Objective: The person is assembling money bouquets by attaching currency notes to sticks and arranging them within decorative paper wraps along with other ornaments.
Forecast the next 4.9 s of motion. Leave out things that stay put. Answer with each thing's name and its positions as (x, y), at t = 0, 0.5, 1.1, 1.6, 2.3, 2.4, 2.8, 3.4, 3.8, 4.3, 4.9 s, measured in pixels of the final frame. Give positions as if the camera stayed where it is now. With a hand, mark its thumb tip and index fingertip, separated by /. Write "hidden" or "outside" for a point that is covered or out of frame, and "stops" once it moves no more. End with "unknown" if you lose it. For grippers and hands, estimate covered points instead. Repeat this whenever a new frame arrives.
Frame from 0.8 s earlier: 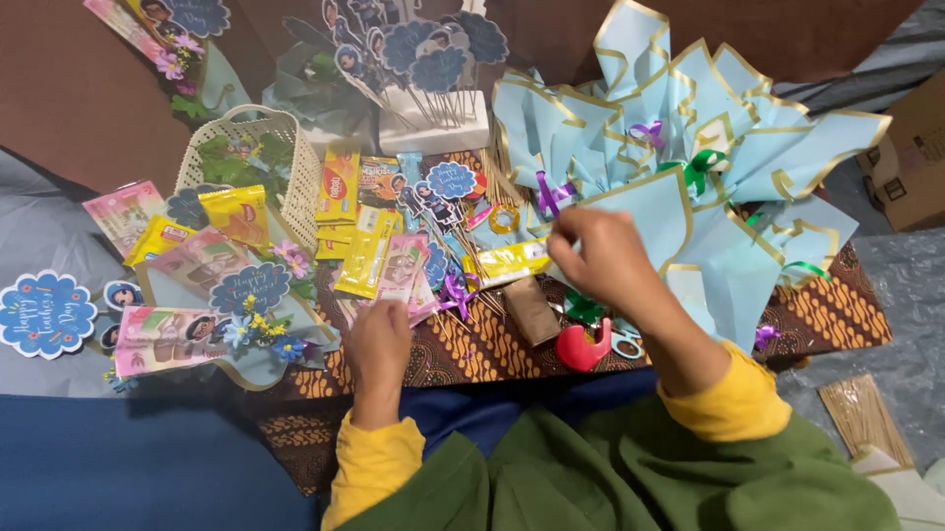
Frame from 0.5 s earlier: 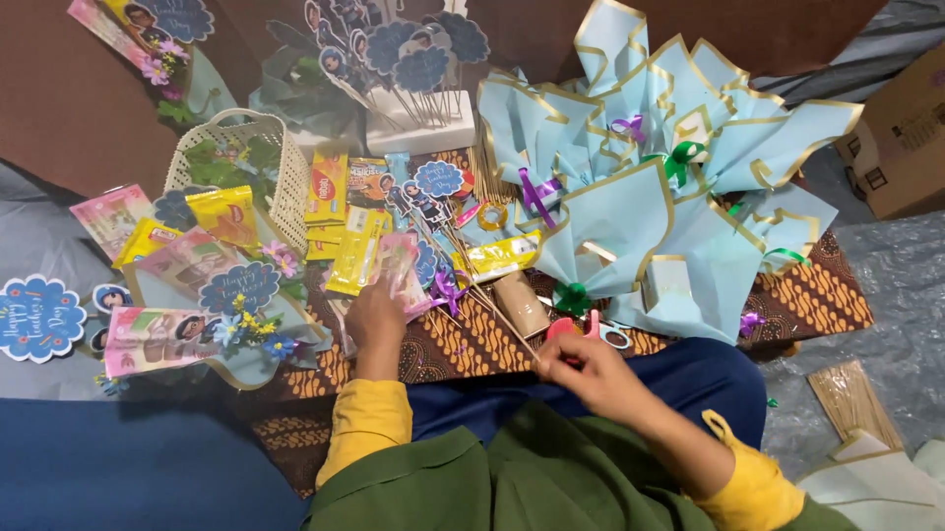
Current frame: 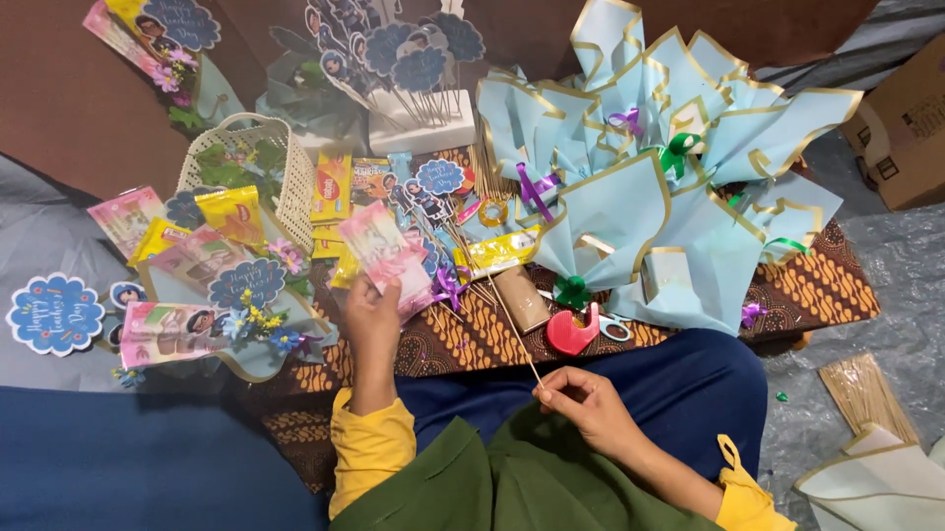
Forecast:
pink banknote: (384, 254) (463, 325) (497, 318) (463, 304) (472, 313) (447, 302) (483, 326) (499, 309) (532, 334) (485, 330) (387, 326)
thin wooden skewer: (514, 327) (544, 321) (498, 311) (474, 316) (480, 311) (490, 313) (540, 317) (560, 293) (533, 282) (567, 289) (509, 337)
left hand: (394, 286)/(389, 272) (453, 300)/(458, 312) (490, 340)/(443, 273) (463, 319)/(465, 307) (485, 325)/(477, 311) (472, 319)/(459, 303) (503, 330)/(496, 324) (455, 318)/(446, 287) (517, 359)/(519, 304) (493, 359)/(479, 321) (389, 330)/(411, 361)
right hand: (544, 397)/(542, 402) (557, 377)/(556, 384) (526, 366)/(525, 370) (518, 378)/(519, 384) (520, 348)/(512, 336) (534, 344)/(519, 330) (509, 354)/(513, 343) (523, 333)/(530, 328) (560, 320)/(555, 319) (541, 303)/(526, 279) (520, 341)/(498, 346)

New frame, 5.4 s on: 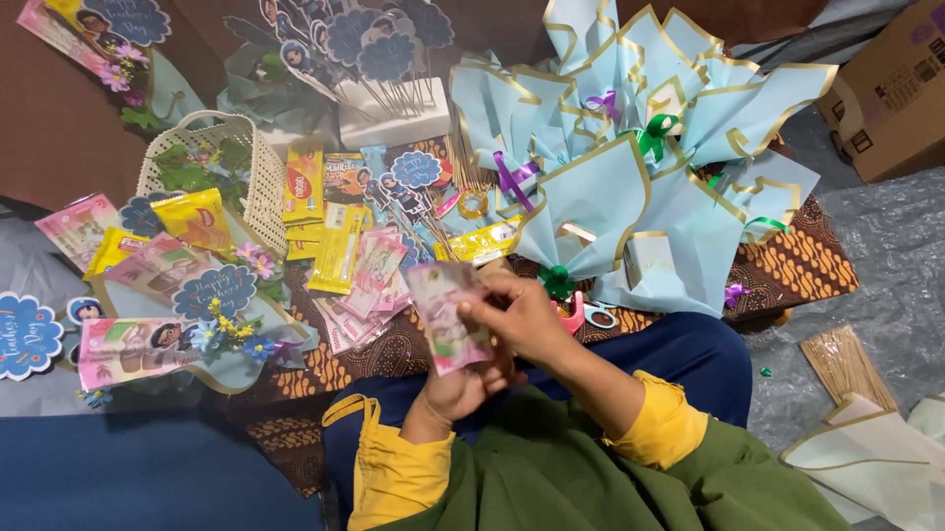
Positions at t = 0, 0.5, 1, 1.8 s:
pink banknote: (449, 314) (452, 294) (435, 289) (436, 288)
thin wooden skewer: (476, 325) (462, 319) (450, 313) (463, 313)
left hand: (475, 328)/(492, 349) (463, 317)/(458, 301) (460, 316)/(416, 286) (463, 316)/(435, 292)
right hand: (457, 312)/(469, 312) (512, 283)/(489, 286) (486, 355)/(463, 322) (495, 347)/(486, 338)

